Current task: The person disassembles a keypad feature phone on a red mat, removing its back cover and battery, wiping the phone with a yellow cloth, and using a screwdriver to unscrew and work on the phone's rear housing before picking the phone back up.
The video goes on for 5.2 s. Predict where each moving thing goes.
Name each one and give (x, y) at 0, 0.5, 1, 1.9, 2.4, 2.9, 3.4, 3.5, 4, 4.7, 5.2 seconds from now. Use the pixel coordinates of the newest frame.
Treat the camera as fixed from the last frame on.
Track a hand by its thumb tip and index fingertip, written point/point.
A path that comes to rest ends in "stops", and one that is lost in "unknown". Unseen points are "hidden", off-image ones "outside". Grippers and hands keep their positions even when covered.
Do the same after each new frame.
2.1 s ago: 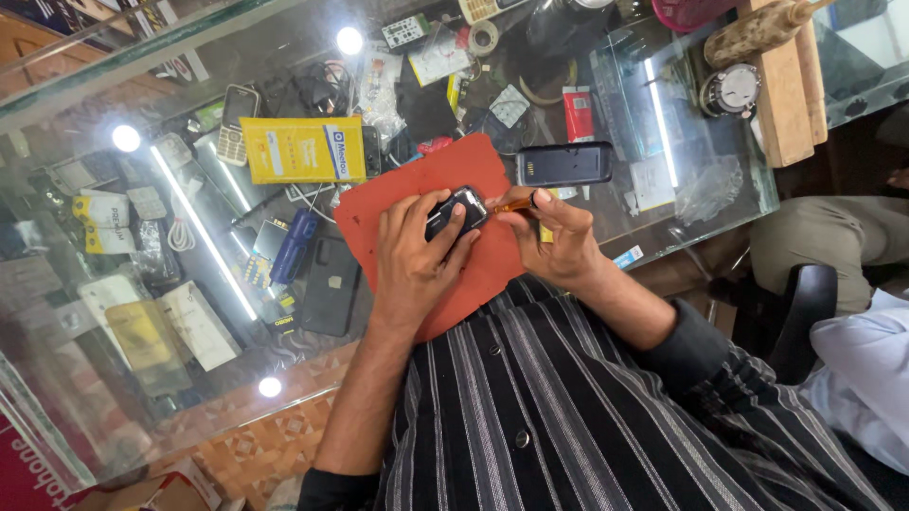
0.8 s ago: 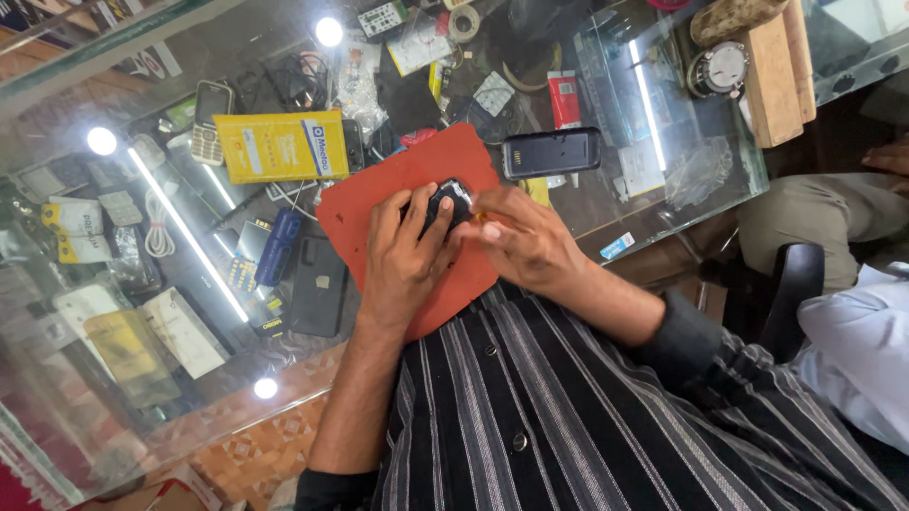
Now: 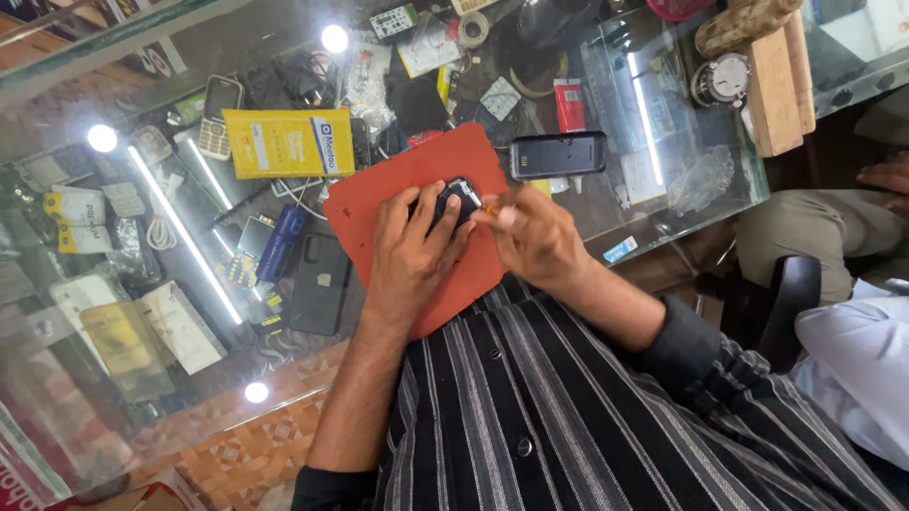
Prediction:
orange precision screwdriver: (491, 210) (455, 224) (447, 213) (553, 164) (515, 231) (516, 220) (539, 243) (539, 240) (510, 199) (497, 179) (485, 184)
left hand: (466, 227)/(455, 196) (442, 232)/(439, 199) (435, 223)/(432, 196) (449, 231)/(438, 199) (480, 246)/(474, 230) (482, 255)/(484, 244) (490, 248)/(487, 237) (490, 247)/(488, 236) (465, 221)/(476, 196) (448, 218)/(478, 185) (483, 236)/(463, 185)
right hand: (484, 219)/(486, 209) (460, 236)/(452, 230) (456, 232)/(449, 216) (553, 169)/(554, 163) (509, 240)/(518, 227) (516, 234)/(513, 218) (527, 250)/(588, 238) (528, 250)/(588, 237) (507, 209)/(532, 196) (496, 188)/(514, 171) (477, 195)/(501, 165)

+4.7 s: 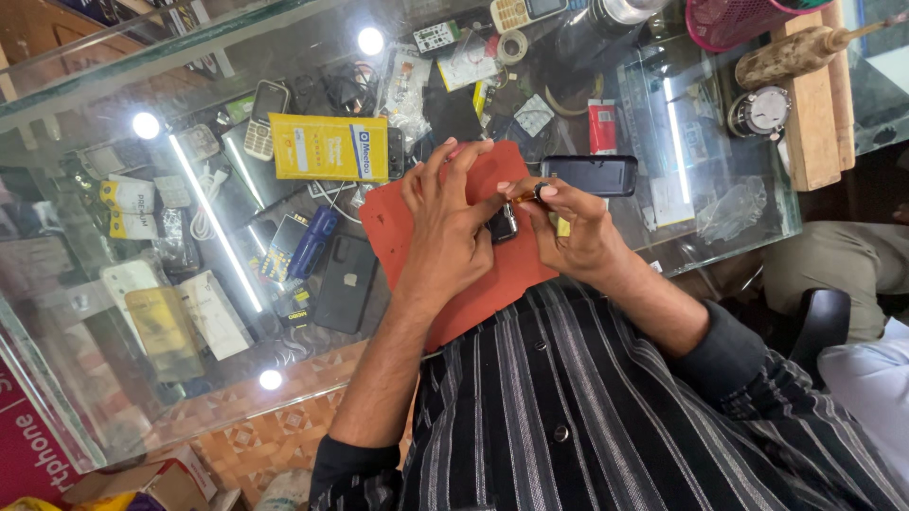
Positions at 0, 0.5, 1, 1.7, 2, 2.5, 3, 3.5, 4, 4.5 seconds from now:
orange precision screwdriver: (527, 196) (515, 199) (515, 198) (500, 207) (506, 202) (512, 202) (512, 196) (516, 196) (550, 212) (543, 231)
left hand: (475, 230)/(507, 199) (509, 249)/(493, 198) stops
right hand: (525, 204)/(545, 190) (506, 209)/(533, 183) (507, 211)/(532, 193) (496, 215)/(519, 201) (500, 213)/(528, 195) (499, 210)/(526, 193) (507, 212)/(529, 193) (506, 207)/(530, 194) (537, 219)/(574, 205) (536, 239)/(566, 230)

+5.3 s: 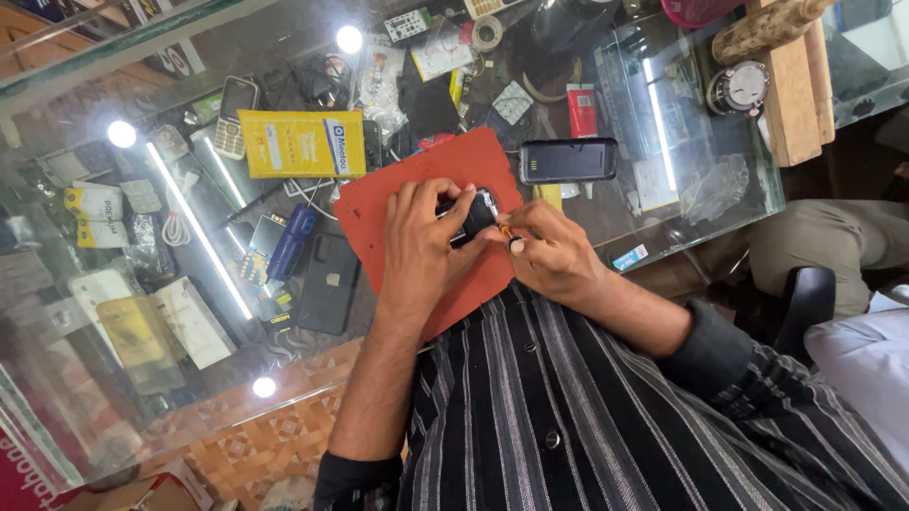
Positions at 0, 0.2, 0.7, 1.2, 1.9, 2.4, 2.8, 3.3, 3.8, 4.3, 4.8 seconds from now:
orange precision screwdriver: (507, 233) (514, 226) (608, 141) (588, 150) (538, 223) (546, 238) (558, 254) (554, 255) (530, 257) (499, 207) (508, 205)
left hand: (496, 236)/(475, 189) (490, 234)/(475, 189) (472, 208)/(441, 156) (413, 248)/(460, 198) (504, 259)/(500, 236) (485, 262)/(479, 260) (493, 269)/(487, 260) (498, 267)/(490, 261) (492, 254)/(482, 243) (464, 230)/(463, 213) (479, 220)/(470, 210)
right hand: (498, 232)/(519, 232) (508, 231)/(526, 226) (600, 159)/(624, 121) (581, 153)/(587, 144) (537, 225)/(546, 220) (529, 241)/(524, 231) (541, 264)/(600, 244) (534, 269)/(592, 251) (519, 262)/(562, 253) (498, 211)/(523, 206) (501, 214)/(534, 202)

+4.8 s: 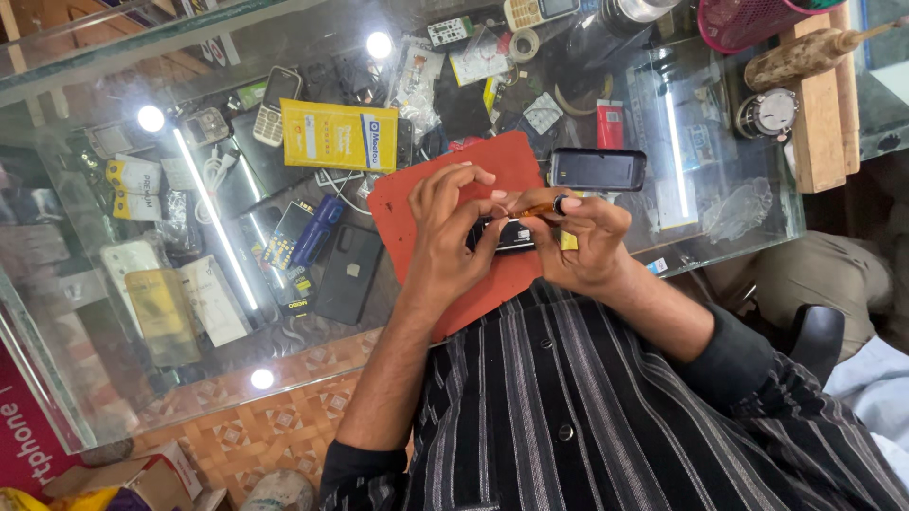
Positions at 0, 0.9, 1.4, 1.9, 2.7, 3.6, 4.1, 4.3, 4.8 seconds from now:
black keypad phone body: (490, 236) (483, 239) (481, 239) (469, 244) (470, 243) (472, 244) (471, 243) (472, 242) (494, 228)
orange precision screwdriver: (535, 209) (514, 210) (509, 212) (504, 218) (505, 223) (504, 223) (504, 219) (505, 226) (569, 190)
left hand: (502, 223)/(496, 212) (465, 231)/(482, 211) (463, 235)/(483, 212) (496, 266)/(475, 216) (497, 267)/(475, 218) (499, 265)/(474, 218) (500, 263)/(475, 217) (500, 262)/(475, 217) (494, 254)/(470, 211)
right hand: (527, 218)/(563, 207) (515, 217)/(533, 208) (506, 223)/(525, 210) (488, 226)/(518, 203) (501, 228)/(516, 217) (509, 233)/(506, 228) (497, 234)/(515, 214) (502, 233)/(508, 226) (573, 193)/(564, 176)

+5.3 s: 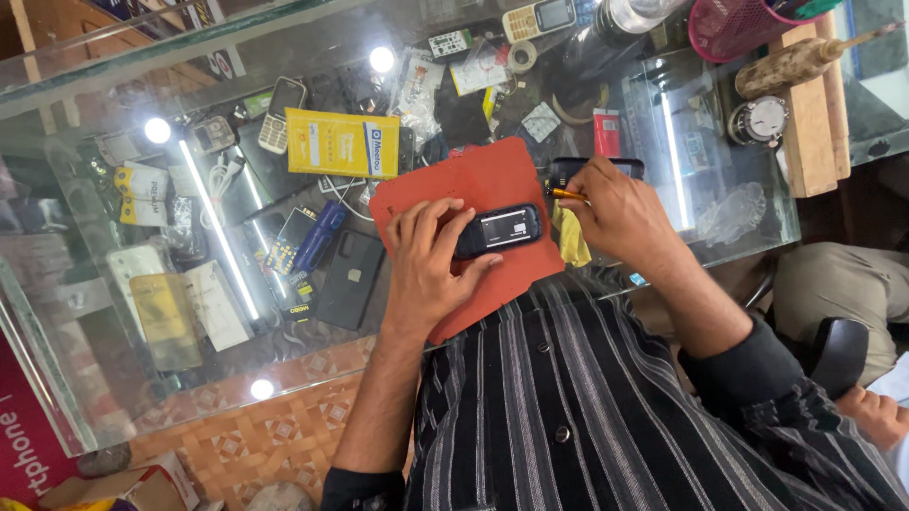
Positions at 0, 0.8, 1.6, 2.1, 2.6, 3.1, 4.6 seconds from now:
orange precision screwdriver: (568, 194) (550, 219) (585, 269) (558, 224) (557, 209) (556, 207) (546, 209)
left hand: (500, 261)/(471, 216) (507, 255)/(502, 249) (526, 269)/(519, 263) (517, 232)/(520, 215) (502, 238)/(524, 209) (513, 240)/(525, 209) (531, 253)/(516, 214)
right hand: (565, 200)/(577, 189) (549, 240)/(543, 231) (561, 277)/(611, 270) (552, 230)/(584, 228) (551, 213)/(575, 210) (546, 212)/(575, 207) (535, 214)/(561, 200)

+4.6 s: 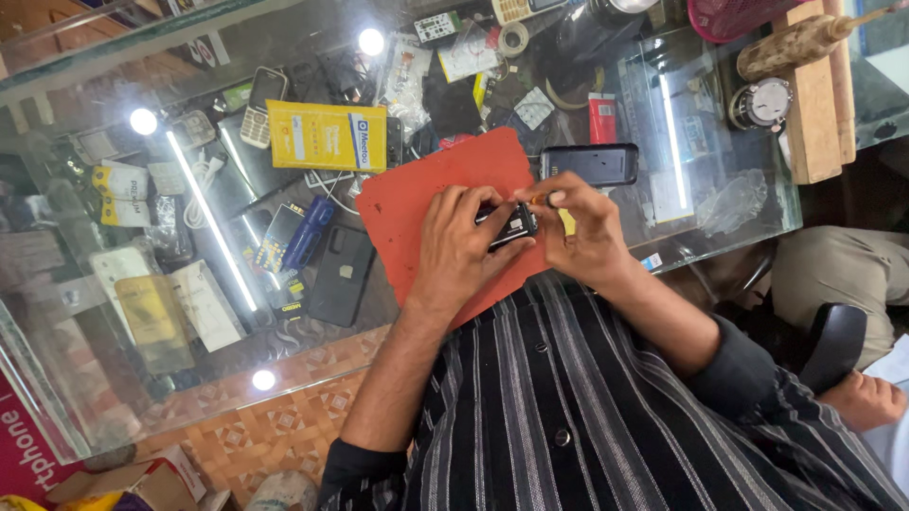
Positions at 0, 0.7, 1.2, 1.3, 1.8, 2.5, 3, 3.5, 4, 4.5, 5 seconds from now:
black keypad phone body: (493, 231) (493, 229) (492, 230) (492, 230) (490, 229) (475, 214) stops
orange precision screwdriver: (540, 200) (541, 196) (539, 201) (536, 202) (543, 189) (601, 169) (547, 245) (597, 235) (571, 253) (543, 211) (541, 212)
left hand: (526, 245)/(510, 205) (526, 247)/(509, 203) (523, 245)/(510, 200) (523, 245)/(510, 199) (524, 243)/(510, 200) (511, 237)/(489, 217) (527, 264)/(523, 248) (517, 255)/(516, 245) (522, 256)/(521, 245) (497, 233)/(516, 212) (506, 232)/(514, 211)
right hand: (529, 205)/(555, 191) (532, 206)/(566, 191) (529, 206)/(555, 196) (526, 200)/(560, 195) (528, 193)/(572, 176) (606, 172)/(607, 163) (545, 252)/(547, 235) (569, 231)/(588, 211) (559, 261)/(613, 252) (542, 218)/(567, 213) (539, 219)/(565, 213)

